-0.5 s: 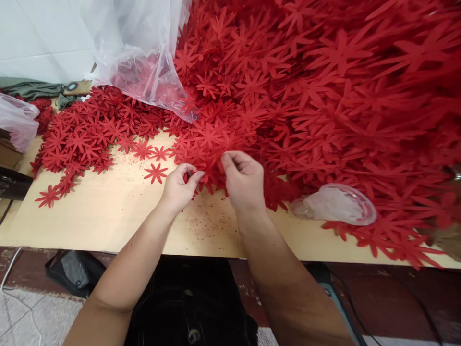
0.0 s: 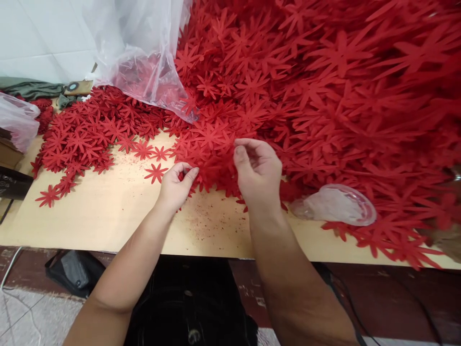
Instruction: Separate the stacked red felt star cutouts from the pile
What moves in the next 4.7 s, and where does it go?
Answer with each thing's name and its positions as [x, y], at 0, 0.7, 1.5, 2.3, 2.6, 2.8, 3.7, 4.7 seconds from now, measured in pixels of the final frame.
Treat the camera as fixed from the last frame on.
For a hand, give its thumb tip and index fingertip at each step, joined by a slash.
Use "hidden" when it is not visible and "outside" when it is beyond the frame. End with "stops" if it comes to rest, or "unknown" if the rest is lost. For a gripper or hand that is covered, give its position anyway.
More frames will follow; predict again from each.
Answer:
stack of red felt star cutouts: [229, 151] [251, 146] [203, 170] [241, 143] [203, 159] [237, 144] [206, 160] [177, 178]
left hand: [198, 168]/[194, 174] [198, 168]/[192, 173] [192, 166]/[188, 168] [191, 161]/[185, 166] [199, 167]/[193, 166] [183, 159]/[179, 162] [191, 158]/[190, 159] [169, 158]/[177, 160]
right hand: [227, 151]/[230, 146] [243, 137]/[249, 149] [211, 159]/[224, 173] [226, 144]/[230, 141] [197, 161]/[204, 159] [220, 146]/[226, 142] [203, 159]/[203, 157] [176, 190]/[175, 185]

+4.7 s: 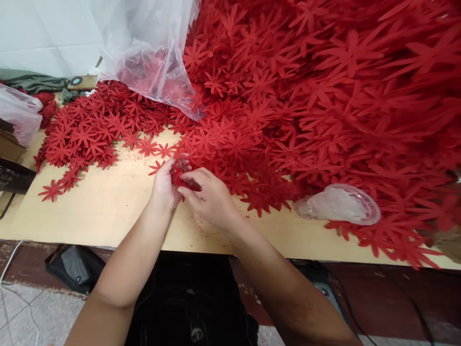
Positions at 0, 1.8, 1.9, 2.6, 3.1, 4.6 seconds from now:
stack of red felt star cutouts: [182, 175] [224, 161] [231, 158] [209, 164] [192, 163] hidden
right hand: [181, 187]/[180, 182] [222, 160]/[226, 159] [226, 155]/[228, 163] [217, 160]/[218, 162] [195, 162]/[194, 153] [188, 179]/[180, 176]

